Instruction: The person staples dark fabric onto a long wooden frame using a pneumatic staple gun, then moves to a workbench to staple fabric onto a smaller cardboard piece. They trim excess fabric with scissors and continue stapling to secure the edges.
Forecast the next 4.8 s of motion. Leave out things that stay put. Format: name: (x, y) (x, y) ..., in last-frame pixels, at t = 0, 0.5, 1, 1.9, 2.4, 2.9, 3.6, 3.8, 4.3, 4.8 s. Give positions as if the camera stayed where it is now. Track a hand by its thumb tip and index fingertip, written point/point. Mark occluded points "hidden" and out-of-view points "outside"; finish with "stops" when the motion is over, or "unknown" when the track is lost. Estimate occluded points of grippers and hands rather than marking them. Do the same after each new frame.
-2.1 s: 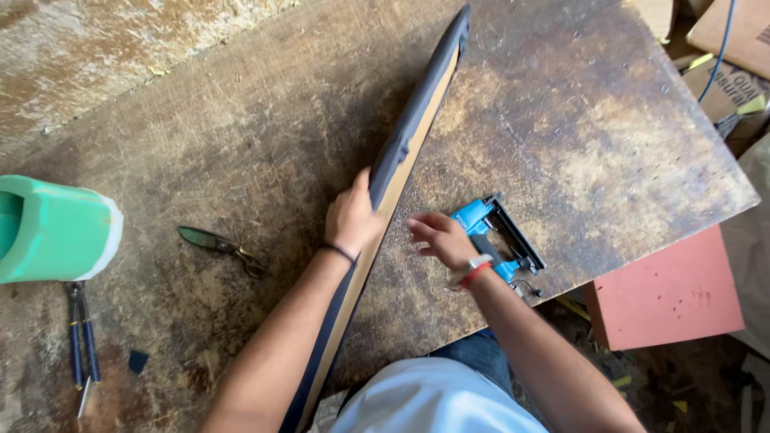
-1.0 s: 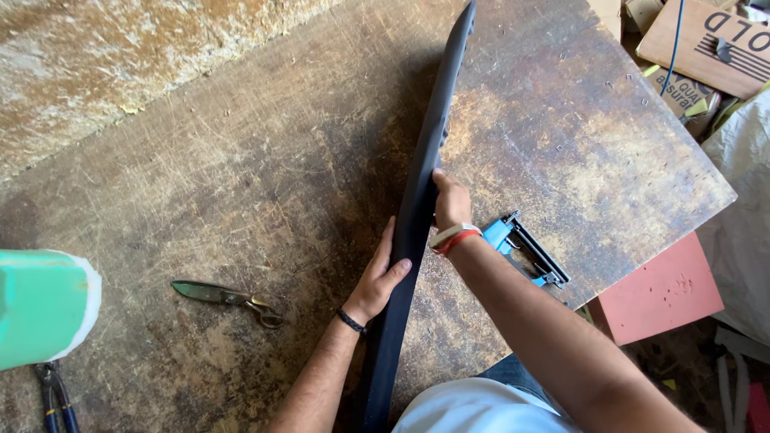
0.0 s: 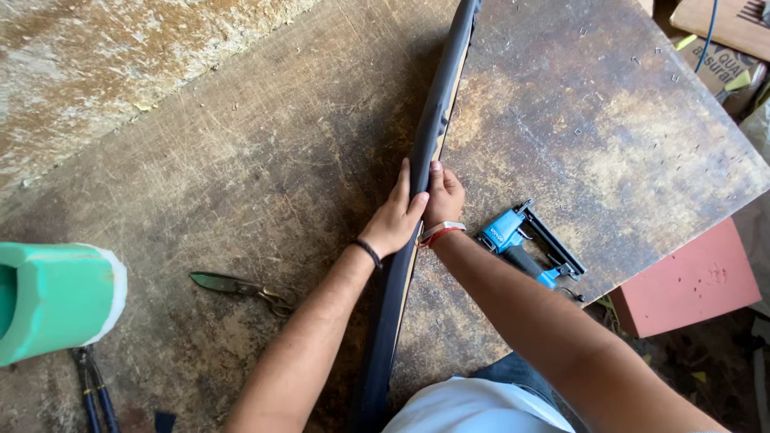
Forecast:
long wooden panel covered in dark fabric: (416, 204) (415, 221) (415, 215) (409, 230) (411, 230) (430, 233) (428, 240) (426, 226) (415, 226) (412, 234)
blue pneumatic staple gun: (529, 247) (524, 241) (487, 166) (474, 207) (479, 199) (513, 228) (513, 228) (513, 228) (513, 228) (496, 206)
left hand: (424, 195)/(402, 156) (422, 201)/(412, 137) (416, 202)/(410, 138) (418, 223)/(407, 141) (422, 214)/(406, 139) (465, 197)/(437, 142) (410, 289)/(403, 246) (432, 252)/(412, 207) (414, 268)/(393, 216) (404, 262)/(389, 203)
right hand: (436, 158)/(422, 166) (491, 258)/(524, 220) (475, 173)/(477, 167) (460, 222)/(464, 210) (470, 216)/(483, 203) (439, 240)/(430, 268) (452, 232)/(438, 242) (439, 234)/(426, 244) (422, 225)/(414, 238) (478, 226)/(494, 208)

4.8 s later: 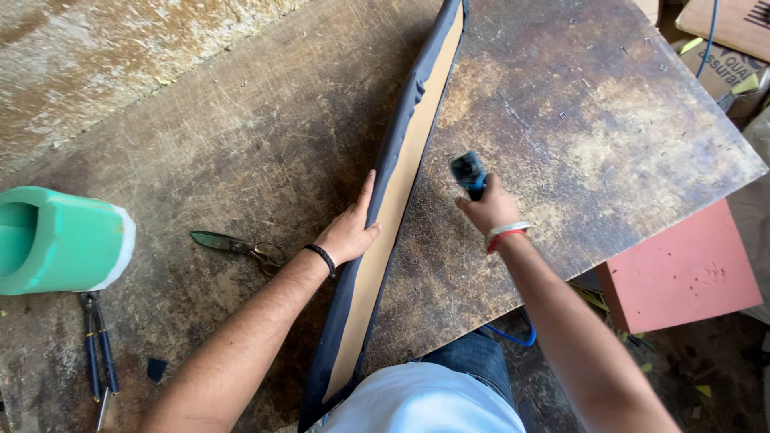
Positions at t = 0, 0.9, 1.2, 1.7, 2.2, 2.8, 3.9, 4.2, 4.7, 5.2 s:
long wooden panel covered in dark fabric: (390, 198) (392, 194) (390, 194) (420, 165) (430, 173) (417, 166) (406, 159) (409, 163) (420, 170) (424, 211)
blue pneumatic staple gun: (473, 178) (425, 218) (479, 207) (495, 214) (495, 214) (495, 214) (435, 192) (428, 214) (478, 225) (484, 244)
left hand: (381, 226)/(369, 168) (385, 238)/(371, 165) (377, 226)/(364, 167) (424, 181)/(405, 145) (402, 240)/(397, 206) (413, 221)/(394, 177) (384, 223)/(373, 166) (391, 232)/(376, 164) (416, 230)/(393, 167) (391, 313)/(390, 267)
right hand: (457, 200)/(474, 184) (422, 238)/(433, 230) (456, 224)/(472, 199) (422, 196)/(414, 210) (445, 199)/(432, 205) (423, 191)/(412, 196) (433, 209)/(440, 198) (427, 231)/(435, 219) (455, 230)/(470, 205) (437, 263)/(421, 266)

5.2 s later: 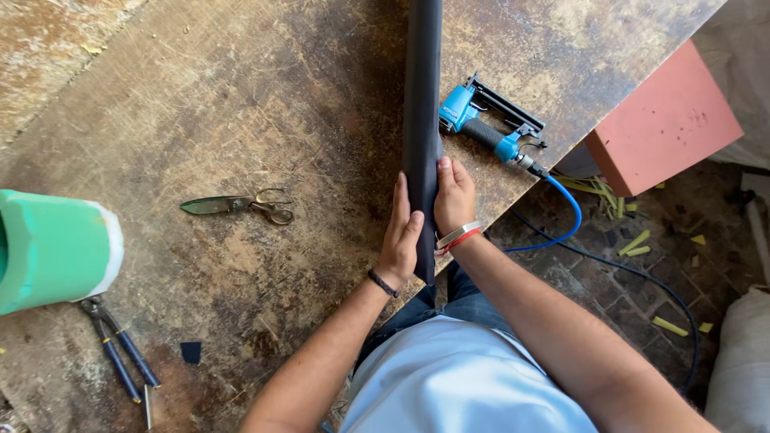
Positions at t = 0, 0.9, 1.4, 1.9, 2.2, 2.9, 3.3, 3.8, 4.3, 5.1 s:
long wooden panel covered in dark fabric: (422, 102) (401, 67) (397, 54) (399, 59) (396, 65) (406, 92) (405, 109) (400, 121) (412, 70) (423, 71)
blue pneumatic staple gun: (490, 123) (484, 109) (457, 118) (438, 119) (439, 147) (457, 196) (448, 221) (442, 232) (507, 86) (531, 88)
left hand: (417, 212)/(401, 175) (399, 189)/(373, 129) (385, 189)/(367, 128) (384, 186)/(365, 125) (386, 188)/(368, 125) (406, 254)/(374, 182) (407, 255)/(372, 180) (401, 254)/(369, 194) (410, 250)/(384, 203) (428, 261)/(416, 244)
right hand: (447, 158)/(431, 168) (446, 143)/(458, 104) (447, 139)/(453, 132) (433, 138)/(439, 128) (435, 163)/(444, 151) (450, 214)/(455, 197) (449, 239)/(469, 229) (451, 247)/(462, 235) (499, 119)/(510, 71) (431, 87)/(427, 102)

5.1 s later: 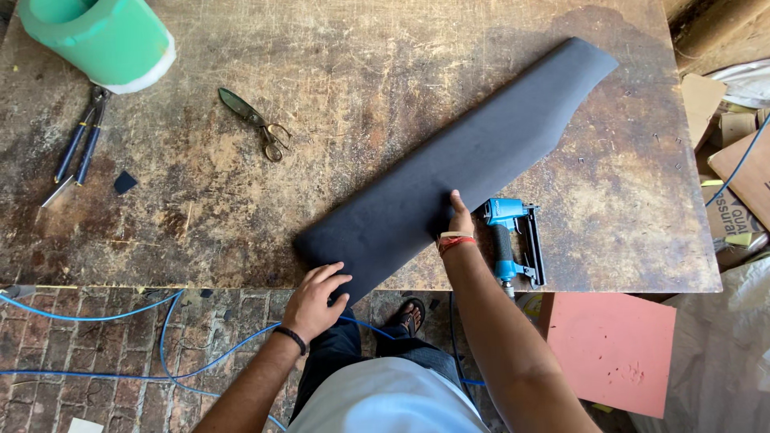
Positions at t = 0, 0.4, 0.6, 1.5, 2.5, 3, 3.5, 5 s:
long wooden panel covered in dark fabric: (457, 168) (420, 199) (407, 192) (174, 179) outside outside outside outside
left hand: (345, 296)/(349, 276) (313, 229)/(295, 220) (282, 227)/(274, 250) (130, 362)/(161, 371) outside/(5, 398) outside outside outside
right hand: (455, 183)/(447, 192) (441, 227)/(429, 233) (423, 229)/(413, 231) (217, 213)/(221, 221) outside/(10, 215) outside outside outside

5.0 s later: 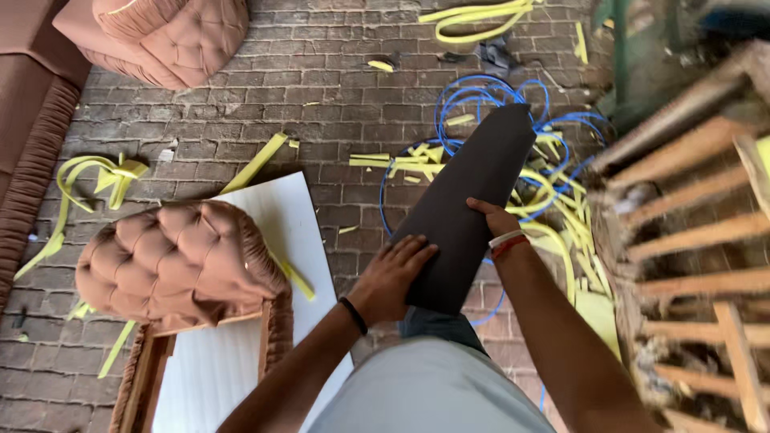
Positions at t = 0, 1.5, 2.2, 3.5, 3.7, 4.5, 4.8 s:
long wooden panel covered in dark fabric: (467, 204) outside outside outside outside outside outside
left hand: (415, 310)/(434, 247) outside outside outside outside outside outside
right hand: (468, 200)/(466, 203) outside outside outside outside outside outside

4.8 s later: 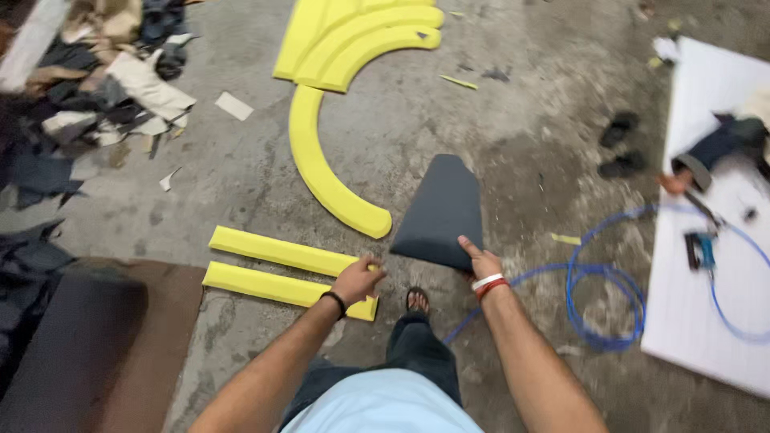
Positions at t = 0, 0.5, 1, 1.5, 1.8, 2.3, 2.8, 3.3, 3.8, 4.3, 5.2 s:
long wooden panel covered in dark fabric: (443, 214) (468, 178) (454, 175) (454, 175) (454, 175) hidden hidden hidden hidden hidden hidden
left hand: (387, 268)/(381, 263) (353, 249)/(352, 255) (336, 255)/(334, 260) (205, 248)/(216, 250) (67, 242)/(86, 243) outside outside outside outside outside outside
right hand: (462, 237)/(463, 244) (496, 182)/(486, 188) (488, 202)/(489, 206) (280, 215)/(280, 211) (178, 180)/(180, 179) (51, 101)/(56, 101) outside outside outside outside outside

